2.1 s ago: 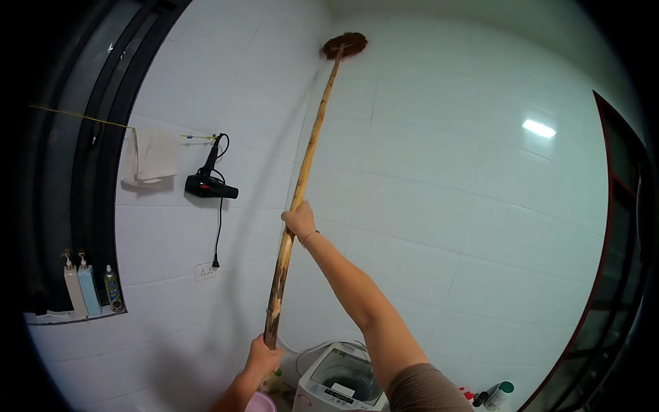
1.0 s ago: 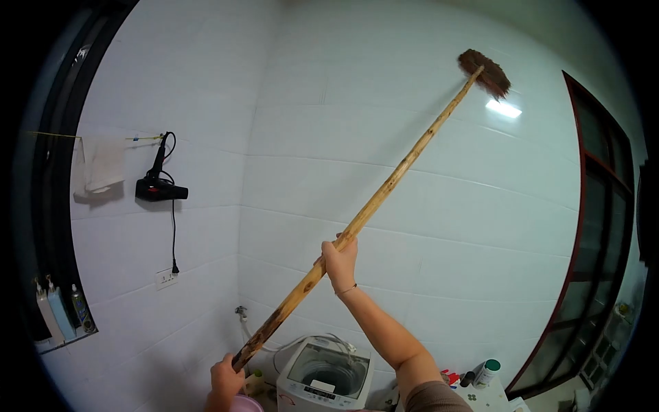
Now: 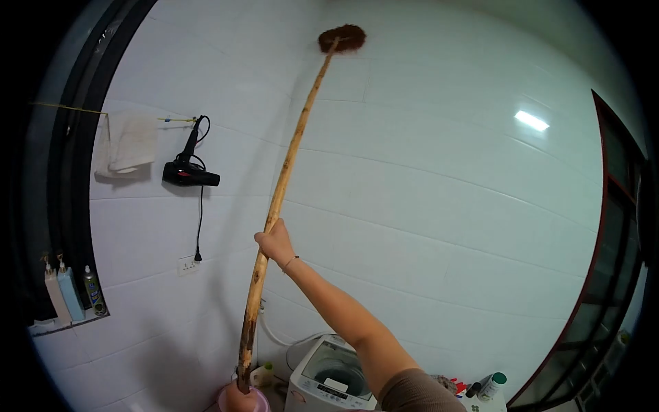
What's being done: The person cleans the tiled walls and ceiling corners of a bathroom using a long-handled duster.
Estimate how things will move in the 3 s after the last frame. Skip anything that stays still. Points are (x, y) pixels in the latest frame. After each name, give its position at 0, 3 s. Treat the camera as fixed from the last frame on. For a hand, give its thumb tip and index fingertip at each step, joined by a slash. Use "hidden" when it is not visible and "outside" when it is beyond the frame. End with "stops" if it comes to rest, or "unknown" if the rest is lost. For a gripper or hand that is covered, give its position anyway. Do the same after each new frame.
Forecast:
long wooden-handled brown duster: (280, 194) (361, 250)
left hand: (251, 391)/(245, 384) outside
right hand: (260, 235)/(271, 228) (324, 307)/(331, 296)

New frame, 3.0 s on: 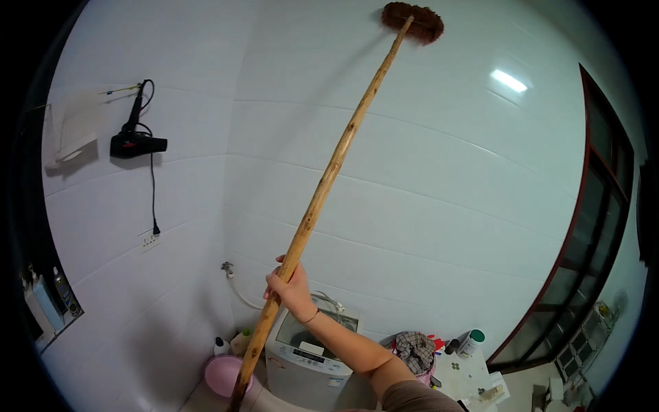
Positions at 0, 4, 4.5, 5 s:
long wooden-handled brown duster: (317, 204) hidden hidden (368, 319)

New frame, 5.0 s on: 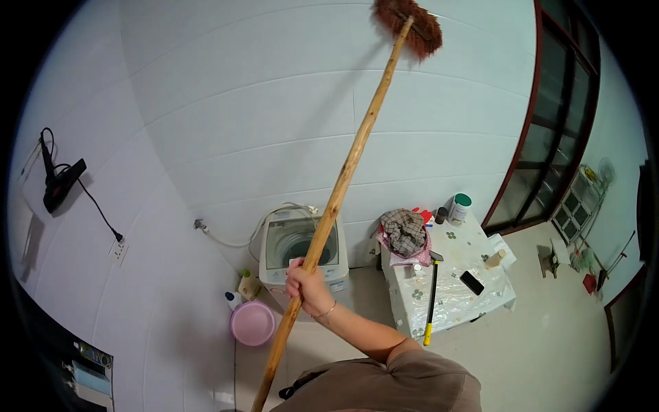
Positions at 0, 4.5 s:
long wooden-handled brown duster: (329, 216) (271, 333)
left hand: (239, 409)/(239, 411) outside
right hand: (289, 272)/(294, 271) (245, 374)/(248, 376)

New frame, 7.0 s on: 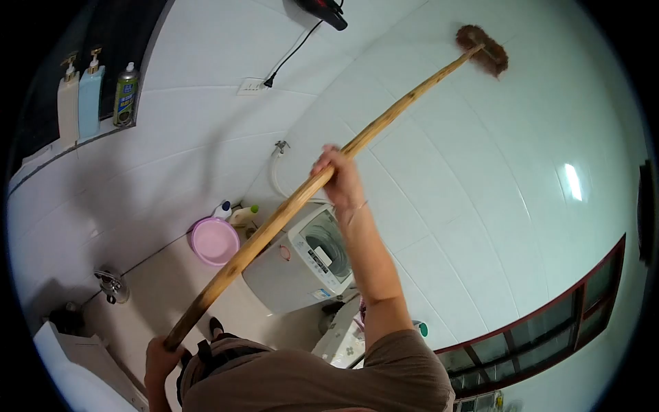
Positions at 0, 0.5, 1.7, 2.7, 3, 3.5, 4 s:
long wooden-handled brown duster: (324, 175) (317, 183) (347, 132) (284, 260) (279, 275) (305, 247) (316, 221)
left hand: (180, 351)/(172, 349) (181, 374)/(173, 375) (243, 328)/(232, 328) outside outside outside outside
right hand: (326, 151)/(326, 151) (299, 183)/(300, 186) (356, 101)/(356, 98) (272, 278)/(269, 275) (264, 291)/(265, 293) (300, 270)/(300, 271) (311, 236)/(309, 232)

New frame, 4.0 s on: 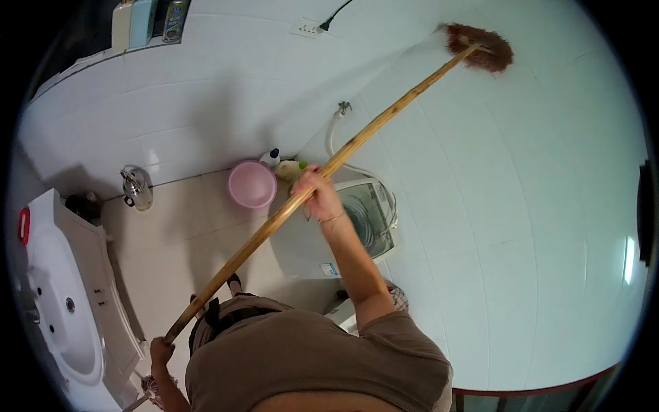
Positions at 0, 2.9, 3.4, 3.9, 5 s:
long wooden-handled brown duster: (331, 169) hidden hidden hidden (248, 242)

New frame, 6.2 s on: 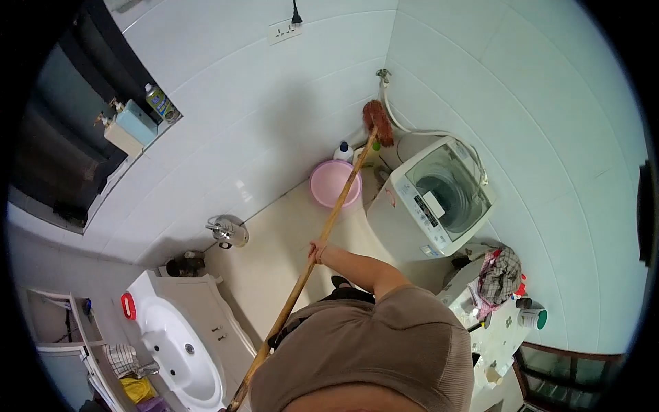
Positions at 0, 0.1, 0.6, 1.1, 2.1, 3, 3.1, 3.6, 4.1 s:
long wooden-handled brown duster: (326, 234) (326, 232) (332, 228) (339, 235) (330, 246) (302, 258) (305, 250) (301, 238) (285, 269)

